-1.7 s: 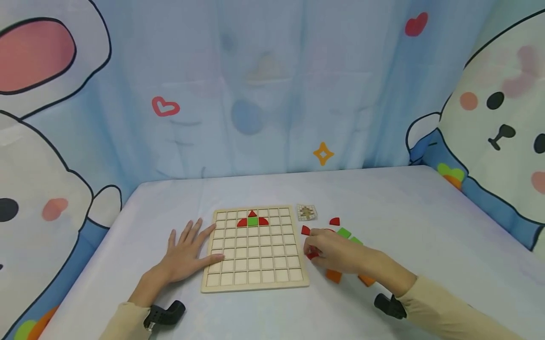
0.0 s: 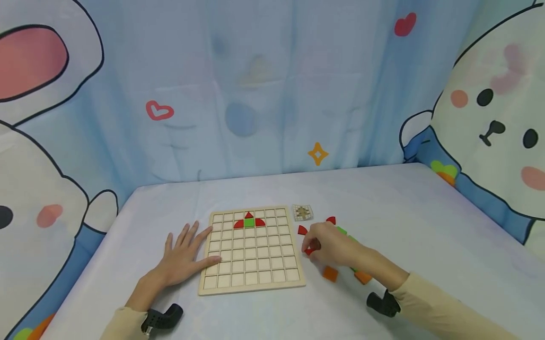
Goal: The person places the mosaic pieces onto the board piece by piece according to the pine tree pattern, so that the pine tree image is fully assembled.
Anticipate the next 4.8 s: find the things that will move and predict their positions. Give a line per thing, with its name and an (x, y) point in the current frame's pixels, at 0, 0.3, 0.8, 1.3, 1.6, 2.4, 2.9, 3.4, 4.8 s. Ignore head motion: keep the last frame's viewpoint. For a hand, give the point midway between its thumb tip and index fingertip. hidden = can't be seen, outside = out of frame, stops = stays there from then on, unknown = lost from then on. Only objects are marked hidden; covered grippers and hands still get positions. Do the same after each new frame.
red quarter-circle tile: (309, 251) (301, 245) (266, 241) (237, 239) (234, 236) (228, 235) stops
right hand: (319, 252) (312, 249) (280, 239) (253, 234) (248, 230) (243, 230) (243, 229) (246, 234) (372, 258)

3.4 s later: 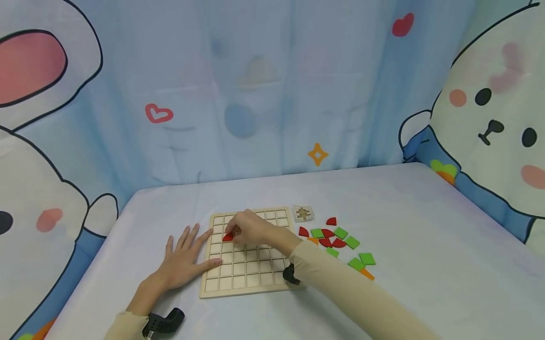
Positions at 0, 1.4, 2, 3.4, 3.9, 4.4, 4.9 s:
green square tile: (367, 259) (366, 258) (366, 255) (370, 257) (336, 240) (267, 234) (244, 232)
right hand: (246, 236) (373, 258) (375, 254) (379, 255) (344, 237) (280, 231) (257, 227)

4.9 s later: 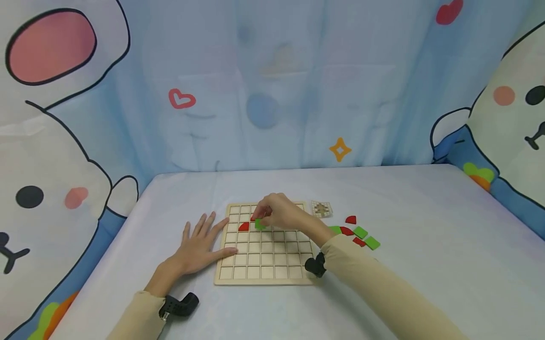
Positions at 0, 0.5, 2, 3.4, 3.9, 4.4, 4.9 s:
right hand: (273, 221) (269, 223) (268, 223) (355, 278) (361, 278) stops

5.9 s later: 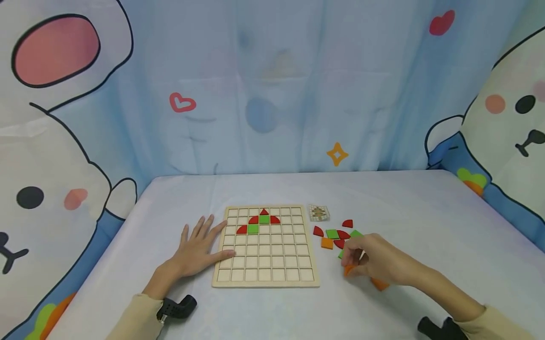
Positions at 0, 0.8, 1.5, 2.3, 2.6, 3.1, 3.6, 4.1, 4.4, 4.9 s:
orange square tile: (348, 270) (280, 238) (266, 228) stops
right hand: (357, 269) (293, 234) (279, 224) (277, 225) (276, 225) (277, 227) (277, 228) (287, 229) (313, 238) (348, 257)

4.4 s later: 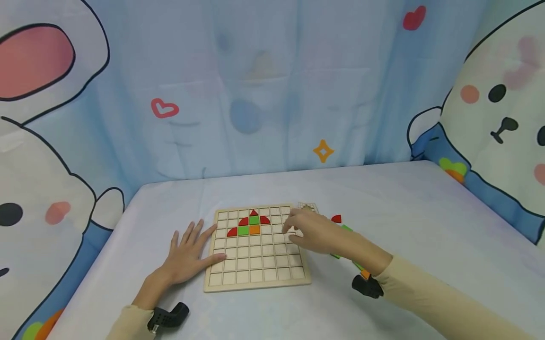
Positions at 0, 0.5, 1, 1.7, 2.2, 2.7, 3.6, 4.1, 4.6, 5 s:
green square tile: hidden (334, 249) (338, 252) (335, 252) (332, 251) (331, 252) (328, 250) (292, 236) (268, 228) (266, 228)
right hand: (302, 236) (337, 252) (347, 255) (344, 252) (341, 251) (342, 252) (339, 249) (305, 234) (281, 224) (278, 223)

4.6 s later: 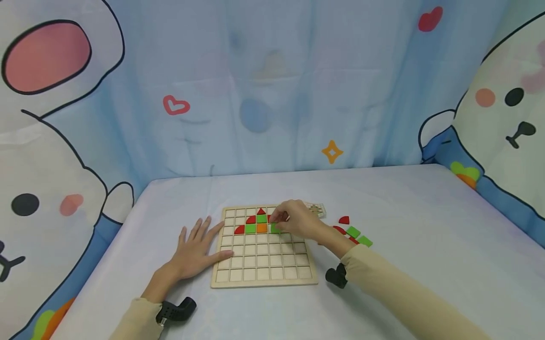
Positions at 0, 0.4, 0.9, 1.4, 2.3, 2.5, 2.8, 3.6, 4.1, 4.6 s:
right hand: (288, 224) (285, 223) (286, 223) (285, 224) (290, 227) (302, 231) (335, 236) (346, 240) stops

